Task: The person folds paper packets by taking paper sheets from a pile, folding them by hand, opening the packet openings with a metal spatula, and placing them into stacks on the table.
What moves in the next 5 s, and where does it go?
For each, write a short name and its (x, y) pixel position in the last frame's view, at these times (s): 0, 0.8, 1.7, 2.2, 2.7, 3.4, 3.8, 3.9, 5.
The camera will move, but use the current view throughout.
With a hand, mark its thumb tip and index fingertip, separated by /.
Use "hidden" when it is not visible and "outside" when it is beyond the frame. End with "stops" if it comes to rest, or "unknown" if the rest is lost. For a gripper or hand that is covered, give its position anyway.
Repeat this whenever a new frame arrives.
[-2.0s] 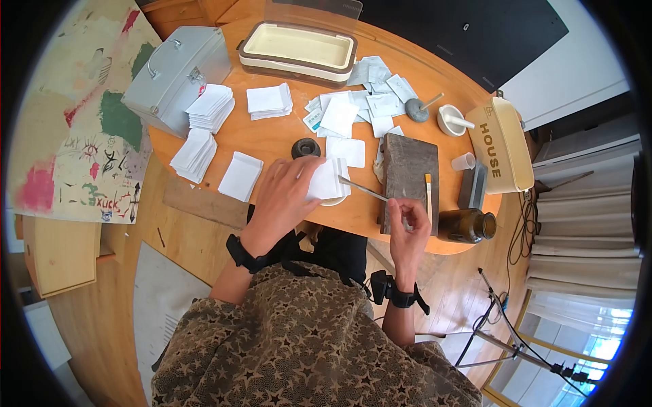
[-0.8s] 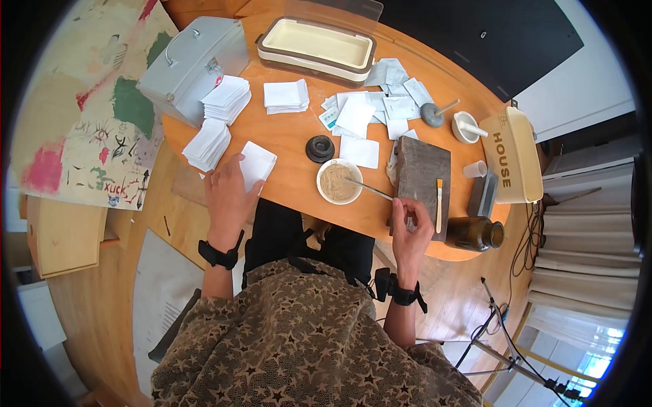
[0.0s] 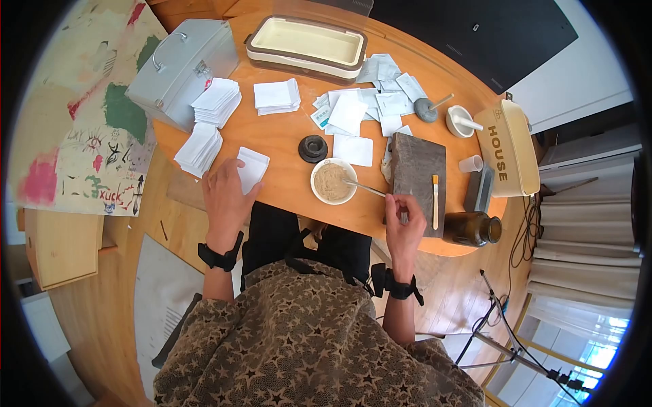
white paper packet: (275, 95) (275, 95) (282, 92) (281, 93) (285, 93) (326, 181) (327, 182) (327, 183) (249, 169)
left hand: (256, 186)/(238, 165) (264, 168)/(251, 145) (272, 108)/(273, 85) (271, 110)/(270, 85) (275, 112)/(275, 83) (314, 203)/(314, 168) (315, 205)/(315, 168) (317, 206)/(317, 170) (253, 187)/(233, 165)

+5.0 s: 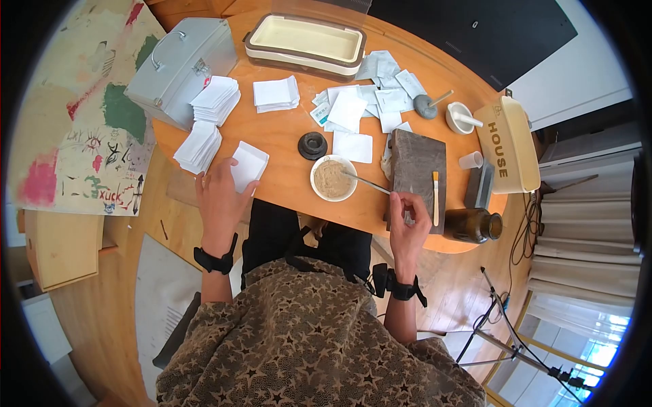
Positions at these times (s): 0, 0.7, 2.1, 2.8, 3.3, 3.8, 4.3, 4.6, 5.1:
white paper packet: (275, 93) (275, 93) (275, 93) (282, 90) (280, 87) (311, 155) (324, 181) stops
left hand: (252, 184)/(232, 162) (254, 184)/(236, 167) (256, 173)/(239, 151) (272, 106)/(273, 80) (275, 105)/(275, 75) (303, 174)/(304, 138) (315, 203)/(316, 161) stops

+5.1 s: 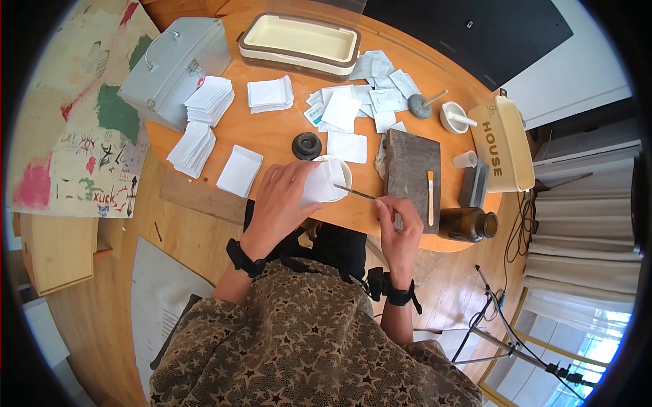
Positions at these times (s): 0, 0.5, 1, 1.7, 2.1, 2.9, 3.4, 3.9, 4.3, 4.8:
white paper packet: (323, 182) (308, 177) (241, 166) (242, 168) (242, 168) (241, 169) (241, 168) (241, 178) stops
left hand: (315, 205)/(314, 164) (306, 201)/(299, 162) (245, 182)/(224, 160) (251, 183)/(232, 167) (253, 185)/(237, 172) (256, 185)/(240, 171) (256, 186)/(240, 173) (255, 179)/(241, 165) (270, 162)/(255, 141) (272, 140)/(260, 120)

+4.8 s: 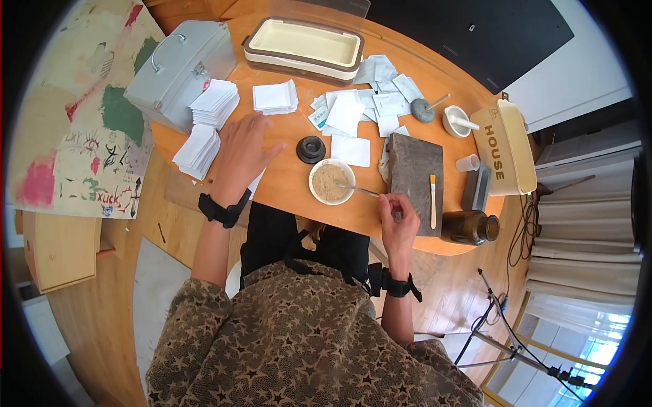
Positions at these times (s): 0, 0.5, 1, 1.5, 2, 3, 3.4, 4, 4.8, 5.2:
white paper packet: (273, 96) (273, 96) (273, 96) (281, 95) (292, 112) (332, 179) (334, 180) (339, 176) (244, 172) (249, 171)
left hand: (277, 143)/(266, 124) (271, 125)/(264, 104) (271, 115)/(273, 84) (268, 113)/(271, 84) (285, 133)/(282, 101) (315, 198)/(320, 158) (320, 198)/(327, 159) (327, 195)/(335, 154) (245, 189)/(227, 161) (253, 188)/(234, 163)
right hand: (383, 197)/(385, 200) (384, 197)/(387, 201) (389, 201)/(393, 205) (390, 201)/(393, 206) (394, 202)/(395, 205) (399, 198)/(399, 203) (398, 198)/(398, 203) (390, 202)/(393, 200) (388, 196)/(390, 199) (388, 197)/(390, 200)

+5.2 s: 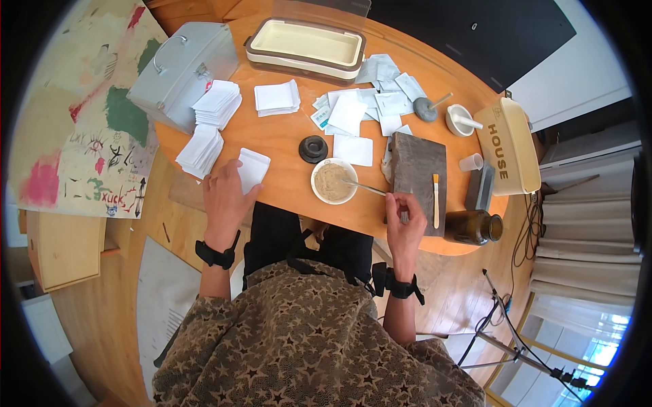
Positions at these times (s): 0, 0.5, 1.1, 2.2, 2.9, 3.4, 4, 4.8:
white paper packet: (276, 97) (276, 97) (276, 97) (276, 97) (276, 97) (282, 95) (287, 94) (330, 174)
left hand: (255, 187)/(237, 162) (256, 187)/(238, 164) (257, 187)/(239, 165) (257, 177)/(240, 154) (274, 119)/(272, 94) (270, 110)/(273, 80) (276, 113)/(280, 82) (316, 193)/(324, 156)

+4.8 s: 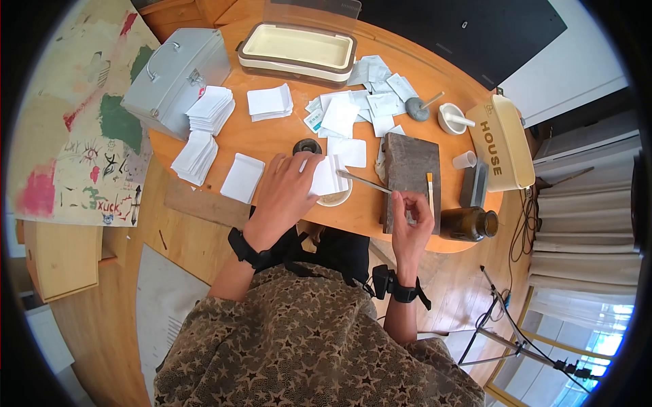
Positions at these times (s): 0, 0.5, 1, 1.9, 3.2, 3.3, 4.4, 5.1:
white paper packet: (325, 176) (326, 177) (341, 175) (250, 170) (247, 175) (247, 175) stops
left hand: (311, 195)/(318, 158) (313, 197)/(320, 158) (329, 195)/(335, 153) (253, 189)/(236, 152) (249, 195)/(232, 165) (250, 195)/(233, 165) (262, 119)/(259, 93) (266, 114)/(267, 86)
right hand: (396, 194)/(398, 199) (395, 194)/(396, 200) (391, 197)/(394, 198) (393, 194)/(395, 196) (378, 189)/(381, 193) (378, 190)/(380, 193) unknown

